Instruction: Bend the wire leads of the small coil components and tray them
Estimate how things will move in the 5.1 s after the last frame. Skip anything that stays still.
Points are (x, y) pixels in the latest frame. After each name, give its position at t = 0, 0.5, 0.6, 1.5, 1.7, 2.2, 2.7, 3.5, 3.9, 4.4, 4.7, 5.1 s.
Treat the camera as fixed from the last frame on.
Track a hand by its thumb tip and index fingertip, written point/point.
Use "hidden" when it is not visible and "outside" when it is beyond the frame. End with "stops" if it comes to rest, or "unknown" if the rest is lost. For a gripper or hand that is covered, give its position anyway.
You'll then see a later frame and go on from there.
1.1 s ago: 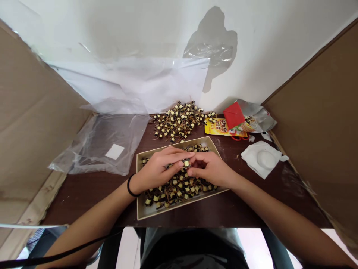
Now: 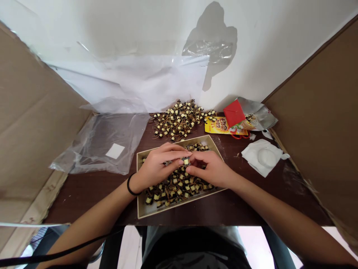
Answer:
small yellow and black coil with wire leads: (186, 161) (186, 160) (185, 160) (172, 148) (173, 148) (173, 148) (173, 150) (174, 148) (174, 148) (174, 147) (174, 148) (175, 150)
left hand: (183, 161)/(192, 156) (183, 163)/(193, 152) (185, 164)/(192, 152) (176, 151)/(175, 141) (176, 152)/(175, 139) (177, 151)/(174, 138) (176, 153)/(175, 140) (177, 151)/(179, 140) (178, 151)/(180, 142) (176, 150)/(179, 139) (174, 149)/(181, 141) (175, 152)/(179, 137)
right hand: (185, 169)/(190, 171) (184, 166)/(192, 170) (184, 165)/(191, 170) (175, 151)/(175, 147) (176, 151)/(175, 147) (176, 152)/(173, 148) (177, 153)/(175, 149) (179, 151)/(173, 147) (178, 151)/(172, 147) (179, 150)/(173, 147) (178, 150)/(176, 142) (180, 138)/(179, 145)

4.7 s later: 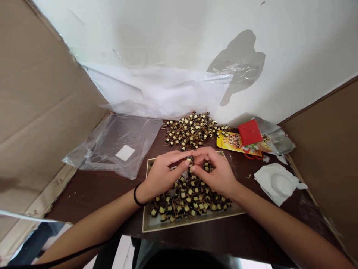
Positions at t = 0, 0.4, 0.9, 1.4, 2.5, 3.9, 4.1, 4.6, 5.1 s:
small yellow and black coil with wire leads: (190, 161) (191, 163) (193, 165) (193, 167) (193, 165) (195, 168) (195, 169) (194, 166) (193, 164)
left hand: (189, 162)/(196, 154) (191, 165)/(196, 150) (192, 166)/(195, 154) (194, 168)/(191, 153) (193, 166)/(190, 154) (195, 171)/(188, 159) (195, 171)/(188, 165) (193, 168)/(185, 158) (192, 163)/(187, 151)
right hand: (194, 163)/(193, 155) (198, 151)/(195, 158) (193, 160)/(196, 165) (193, 162)/(199, 167) (192, 160)/(194, 163) (194, 161)/(197, 167) (193, 161)/(199, 168) (198, 153)/(201, 160) (190, 168)/(188, 162)

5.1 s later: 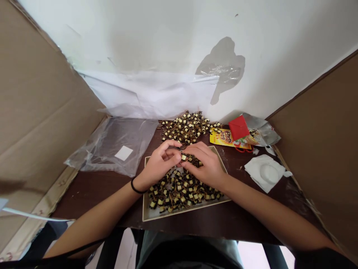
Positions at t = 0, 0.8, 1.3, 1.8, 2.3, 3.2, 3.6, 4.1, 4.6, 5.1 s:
small yellow and black coil with wire leads: (183, 157) (183, 160) (182, 159) (138, 124) (135, 129) (132, 136) stops
small yellow and black coil with wire leads: hidden hidden hidden hidden hidden (182, 155) (183, 156) (183, 156) (183, 155) (164, 139)
left hand: (184, 157)/(180, 147) (184, 162)/(178, 154) (184, 160)/(179, 146) (141, 127)/(137, 119) (145, 132)/(145, 129) (182, 156)/(185, 149) (181, 157)/(186, 151) (181, 157)/(186, 150) (184, 162)/(189, 145) (169, 142)/(171, 135)
right hand: (183, 161)/(181, 156) (182, 165)/(178, 155) (185, 159)/(185, 159) (186, 153)/(186, 156) (179, 163)/(176, 165) (183, 155)/(182, 147) (184, 156)/(184, 149) (184, 156)/(183, 147) (184, 157)/(183, 139) (181, 158)/(178, 149)

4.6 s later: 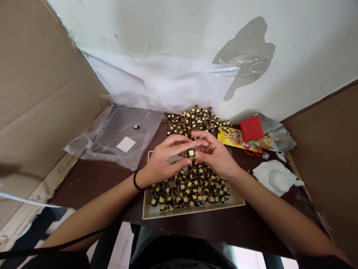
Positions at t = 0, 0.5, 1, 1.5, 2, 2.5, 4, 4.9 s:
small yellow and black coil with wire leads: (191, 153) (172, 134) (164, 134) (165, 152) hidden hidden hidden hidden
small yellow and black coil with wire leads: hidden hidden hidden (185, 152) (186, 153) (187, 154) (165, 135) (164, 150)
left hand: (192, 161)/(199, 143) (177, 137)/(179, 130) (167, 136)/(168, 128) (177, 138)/(176, 144) (188, 146)/(187, 156) (189, 151)/(188, 157) (168, 131)/(168, 130) (177, 140)/(177, 143)
right hand: (193, 156)/(193, 136) (189, 156)/(186, 146) (174, 164)/(175, 163) (187, 156)/(181, 146) (189, 155)/(184, 144) (190, 157)/(187, 141) (176, 167)/(175, 168) (182, 154)/(183, 153)

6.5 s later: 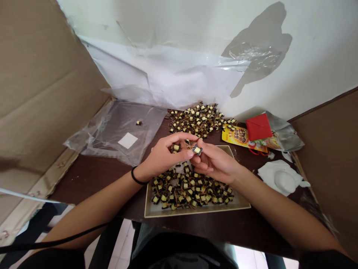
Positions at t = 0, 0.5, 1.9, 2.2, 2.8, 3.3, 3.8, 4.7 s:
small yellow and black coil with wire leads: (176, 148) (175, 155) (179, 157) (179, 157) hidden hidden hidden hidden
small yellow and black coil with wire leads: (197, 150) (198, 155) (198, 154) (196, 152) (165, 135) (163, 134) hidden hidden
left hand: (194, 152)/(197, 140) (195, 161)/(194, 151) (197, 160)/(195, 153) (199, 163)/(196, 150) (162, 122)/(165, 127) (163, 121)/(166, 126) (186, 139)/(188, 140) (192, 151)/(197, 148)
right hand: (196, 139)/(194, 154) (197, 138)/(196, 156) (198, 138)/(200, 151) (197, 139)/(197, 150) (172, 160)/(173, 162) (173, 174)/(170, 173) (198, 156)/(192, 152) (193, 162)/(195, 152)

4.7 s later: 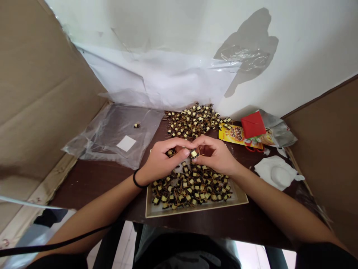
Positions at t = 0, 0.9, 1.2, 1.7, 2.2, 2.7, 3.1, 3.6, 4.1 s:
right hand: (190, 161)/(192, 151) (191, 157)/(191, 150) (192, 158)/(192, 151) (190, 158)/(193, 152) (190, 159)/(195, 148) (196, 156)/(192, 157) (197, 154)/(195, 157) (198, 152)/(195, 157) (205, 152)/(200, 150)

